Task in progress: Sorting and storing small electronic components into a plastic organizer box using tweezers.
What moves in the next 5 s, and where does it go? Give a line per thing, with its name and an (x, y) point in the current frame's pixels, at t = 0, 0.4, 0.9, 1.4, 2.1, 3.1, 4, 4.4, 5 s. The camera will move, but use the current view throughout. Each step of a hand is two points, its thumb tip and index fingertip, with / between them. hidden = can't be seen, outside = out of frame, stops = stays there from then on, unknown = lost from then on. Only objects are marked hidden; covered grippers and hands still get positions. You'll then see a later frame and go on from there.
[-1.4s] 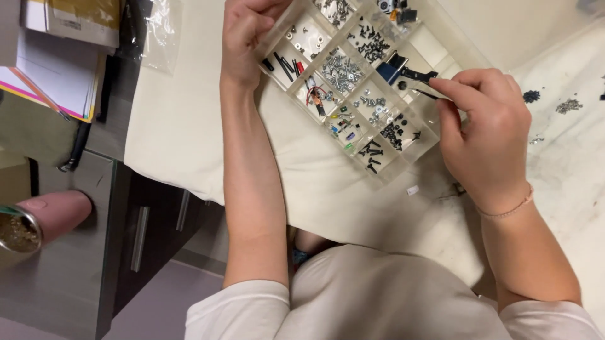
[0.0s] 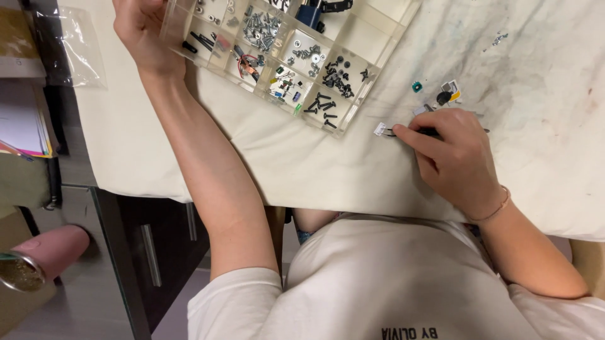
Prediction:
black curved tweezers: (405, 132) (401, 131) (360, 14) (468, 65) (475, 104) (503, 47) (483, 104) (475, 104) (435, 42)
clear plastic organizer box: (288, 49) (292, 47) (286, 36) (293, 38) (282, 39) (293, 46) (282, 39) (282, 34) (291, 30)
small white label piece: (380, 129) (381, 132) (333, 21) hidden hidden hidden hidden hidden hidden
flat part with yellow tab: (453, 92) (453, 92) (453, 92) (453, 92) (454, 98) (330, 25) stops
small grey metal piece: hidden hidden hidden hidden hidden (456, 93) (456, 93) (456, 94) (406, 36)
left hand: (155, 6)/(141, 20) (157, 3)/(139, 14) (162, 6)/outside (161, 6)/outside (153, 1)/outside (163, 2)/outside (154, 1)/outside stops
right hand: (425, 132)/(398, 133) (423, 128)/(396, 131) (373, 7)/(352, 13) (482, 71)/(471, 58) (486, 106)/(478, 99) (510, 50)/(504, 32) (493, 107)/(484, 97) (489, 108)/(479, 100) (454, 39)/(438, 34)

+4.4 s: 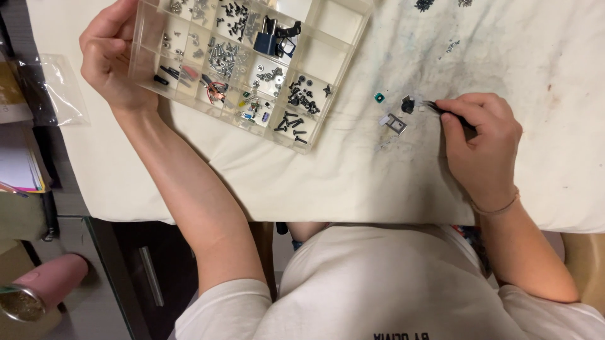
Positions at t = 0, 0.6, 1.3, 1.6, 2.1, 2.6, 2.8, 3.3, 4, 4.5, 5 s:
black curved tweezers: (438, 109) (377, 60) (449, 92) (434, 100) (432, 101) (434, 101) (432, 100) (434, 100) (307, 38) (402, 96) (403, 79)
clear plastic organizer box: (248, 59) (254, 55) (244, 63) (238, 59) (234, 59) (234, 58) (235, 56) (238, 56) (251, 63) stops
small grey metal piece: (419, 101) (352, 56) hidden hidden hidden hidden hidden hidden hidden hidden hidden
teal square component: (379, 97) (379, 97) (379, 97) (379, 97) (379, 97) (379, 97) (379, 97) (379, 97) (379, 97) (379, 97) (383, 78)
left hand: (118, 41)/outside (123, 43)/outside (119, 41)/(147, 2) (113, 37)/outside (110, 41)/outside (111, 40)/outside (110, 39)/outside (114, 39)/outside (130, 51)/(115, 59) (126, 46)/(101, 58) (125, 50)/(147, 1)
right hand: (451, 112)/(440, 105) (394, 56)/(378, 53) (458, 95)/(446, 88) (449, 99)/(432, 99) (448, 97)/(430, 101) (449, 96)/(433, 100) (447, 98)/(430, 97) (450, 97)/(433, 98) (323, 32)/(300, 31) (419, 100)/(402, 95) (412, 79)/(404, 74)

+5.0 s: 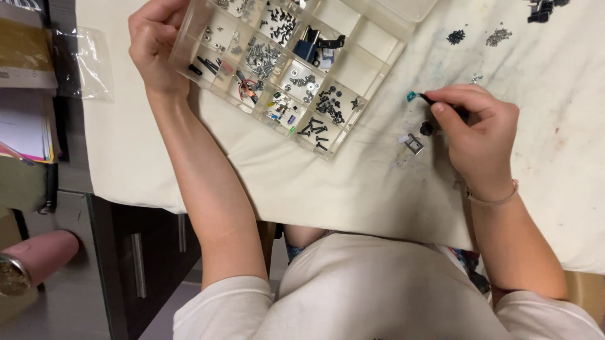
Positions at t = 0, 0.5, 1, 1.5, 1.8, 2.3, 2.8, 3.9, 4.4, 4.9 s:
black curved tweezers: (430, 100) (377, 54) (529, 97) (493, 116) (472, 120) (446, 134) (454, 134) (353, 50) (431, 107) (434, 104)
clear plastic organizer box: (289, 64) (283, 49) (290, 50) (289, 50) (289, 48) (285, 59) (284, 58) (285, 64) (288, 60) (289, 60)
black disc component: (426, 128) (426, 128) (426, 128) (426, 128) (426, 128) (426, 128) (430, 128) (310, 33) stops
small dark square chip: hidden hidden hidden hidden hidden hidden hidden hidden (405, 117) (398, 101)
right hand: (438, 101)/(432, 95) (391, 58)/(367, 47) (527, 106)/(532, 83) (497, 120)/(489, 113) (478, 126)/(475, 106) (456, 140)/(447, 131) (461, 135)/(456, 130) (367, 47)/(353, 44) (440, 111)/(433, 103) (446, 109)/(438, 103)

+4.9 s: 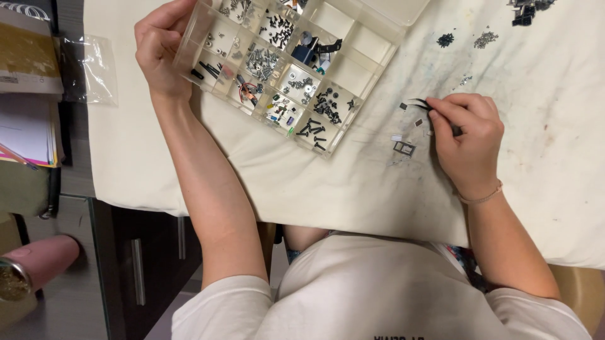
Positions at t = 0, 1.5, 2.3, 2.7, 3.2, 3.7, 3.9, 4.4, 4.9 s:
black curved tweezers: (426, 104) (346, 52) (430, 71) (410, 68) (439, 64) (440, 122) (440, 127) (439, 130) (434, 130)
small dark square chip: (403, 106) (403, 106) (403, 106) (351, 71) hidden hidden hidden hidden hidden
left hand: (176, 36)/(202, 1) (180, 39)/outside (179, 40)/(167, 46) (178, 38)/outside (179, 35)/outside (175, 33)/outside stops
right hand: (438, 108)/(430, 103) (357, 52)/(346, 46) (412, 76)/(414, 64) (396, 58)/(394, 61) (440, 71)/(435, 43) (443, 126)/(437, 114) (442, 130)/(438, 120) (445, 134)/(438, 123) (443, 126)/(435, 128)

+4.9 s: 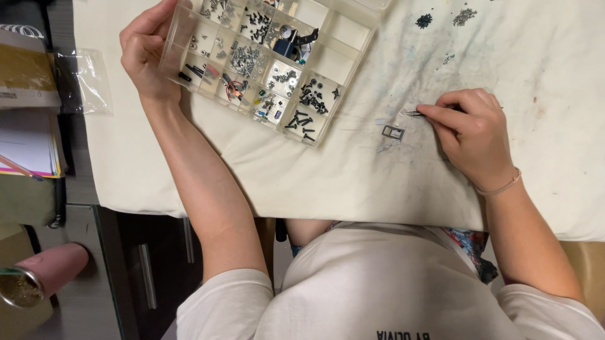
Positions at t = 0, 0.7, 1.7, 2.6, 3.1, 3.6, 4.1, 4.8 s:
black curved tweezers: (421, 113) (419, 112) (420, 116) (424, 118) (363, 71) (398, 49) (416, 127) (429, 79)
clear plastic organizer box: (270, 60) (271, 60) (269, 61) (269, 61) (271, 64) (281, 70) (264, 67) (268, 51)
small silver-edged square chip: (403, 112) (403, 109) (402, 115) (409, 119) (342, 72) hidden hidden hidden
SIM card tray: (393, 132) (393, 132) (393, 132) (393, 132) (393, 132) (393, 132) (397, 131) (399, 74)
left hand: (157, 39)/outside (157, 39)/(177, 0) (157, 40)/(178, 3) (157, 39)/(177, 0) (160, 41)/(182, 22) (170, 46)/(157, 53) (153, 40)/(140, 48) (161, 47)/outside
right hand: (429, 109)/(421, 111) (424, 109)/(417, 106) (432, 114)/(416, 113) (442, 114)/(425, 117) (375, 67)/(360, 64) (407, 48)/(393, 30) (422, 129)/(413, 124) (429, 77)/(421, 71)

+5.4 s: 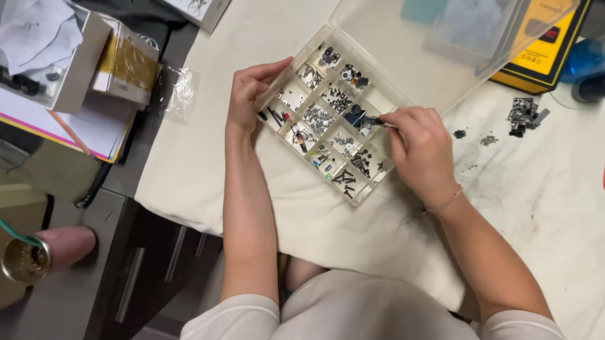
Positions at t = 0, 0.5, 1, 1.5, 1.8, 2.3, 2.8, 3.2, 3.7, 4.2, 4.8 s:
black curved tweezers: (388, 123) (474, 183) (476, 214) (457, 207) (466, 205) (387, 123) (455, 208) (447, 213) (448, 214) (419, 157) (439, 188)
small silver clip: (442, 200) (442, 200) (442, 200) (442, 201) (451, 198) (370, 120) hidden hidden hidden hidden hidden
tiny silver pin: hidden hidden hidden hidden (443, 201) (443, 201) (443, 201) (443, 201) (445, 203) (406, 145) hidden
left hand: (267, 92)/(288, 61) (265, 96)/(288, 65) (265, 83)/(289, 62) (263, 82)/(287, 59) (262, 82)/(286, 59) (266, 88)/(287, 70) (266, 87)/(292, 66) (262, 82)/(288, 63) (262, 82)/(285, 63) (262, 85)/(285, 64) (261, 87)/(244, 86)
right hand: (390, 127)/(383, 119) (475, 189)/(478, 173) (480, 218)/(477, 209) (464, 209)/(459, 205) (469, 207)/(469, 200) (395, 125)/(384, 116) (453, 215)/(460, 203) (447, 220)/(452, 213) (448, 220)/(452, 214) (422, 161)/(420, 154) (446, 189)/(437, 183)

